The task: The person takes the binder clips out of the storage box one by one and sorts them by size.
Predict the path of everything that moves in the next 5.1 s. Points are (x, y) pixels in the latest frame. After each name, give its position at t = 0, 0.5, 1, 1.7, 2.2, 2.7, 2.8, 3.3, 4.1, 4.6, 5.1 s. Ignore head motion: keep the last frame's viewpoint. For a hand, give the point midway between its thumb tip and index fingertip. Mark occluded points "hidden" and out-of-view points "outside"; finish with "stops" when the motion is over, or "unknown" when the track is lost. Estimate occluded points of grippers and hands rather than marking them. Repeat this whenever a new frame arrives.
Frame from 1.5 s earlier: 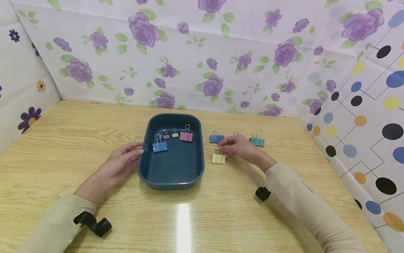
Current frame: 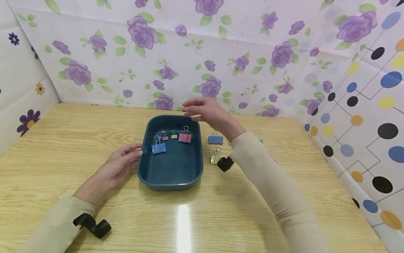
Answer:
large blue binder clip: (159, 148) (159, 148) (159, 148) (159, 148) (160, 147) (163, 137) (164, 135) (171, 128) (191, 133) (212, 138) (230, 145)
right hand: (182, 108) (163, 111) (156, 124) (156, 134) (156, 136) (161, 126) (162, 125) (171, 117) (189, 121) (211, 126) (228, 135)

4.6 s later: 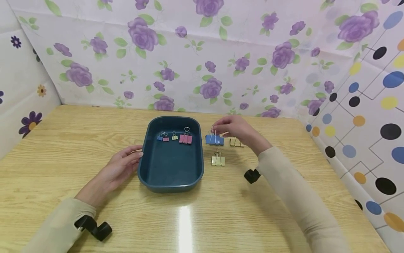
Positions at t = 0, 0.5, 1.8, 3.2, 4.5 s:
large blue binder clip: (213, 139) (231, 146) (239, 161) stops
right hand: (211, 127) (229, 136) (238, 150) (198, 110) (178, 119)

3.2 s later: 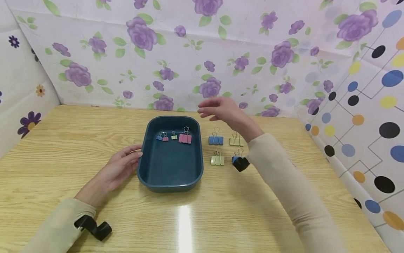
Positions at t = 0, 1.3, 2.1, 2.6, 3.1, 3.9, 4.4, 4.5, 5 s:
large pink binder clip: (185, 138) (185, 138) (183, 141) (177, 143) (177, 134) (198, 131) (223, 131) (226, 131) (238, 133)
right hand: (198, 109) (178, 119) (176, 130) (174, 130) (173, 123) (194, 119) (218, 118) (222, 119) (235, 120)

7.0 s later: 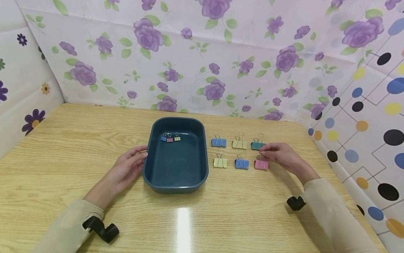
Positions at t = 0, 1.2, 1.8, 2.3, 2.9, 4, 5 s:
small yellow binder clip: (177, 138) (177, 138) (177, 138) (177, 138) (177, 138) (175, 134) (188, 130)
right hand: (257, 151) (226, 104) (188, 108) (175, 118) (175, 128) (173, 129) (185, 125)

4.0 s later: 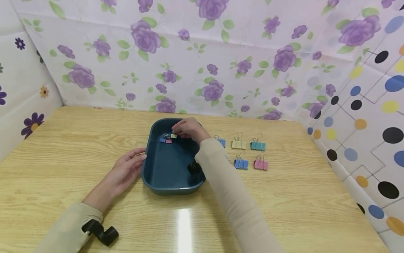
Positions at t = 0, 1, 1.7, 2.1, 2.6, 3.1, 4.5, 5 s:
small yellow binder clip: (174, 136) (186, 131) (213, 159) (220, 173) (221, 181) stops
right hand: (171, 130) (183, 126) (209, 152) (216, 165) (217, 174) (217, 174) (192, 120) (173, 111)

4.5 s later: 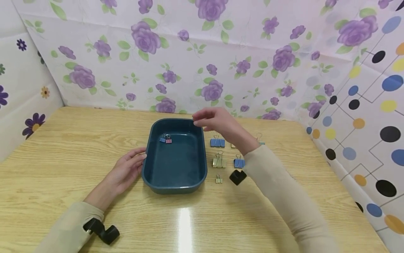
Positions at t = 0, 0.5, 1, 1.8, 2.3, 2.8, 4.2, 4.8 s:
small pink binder clip: (169, 141) (169, 141) (169, 141) (169, 141) (170, 140) (171, 132) (207, 135) (225, 162)
right hand: (192, 120) (173, 111) (167, 119) (164, 134) (166, 135) (168, 127) (204, 128) (221, 155)

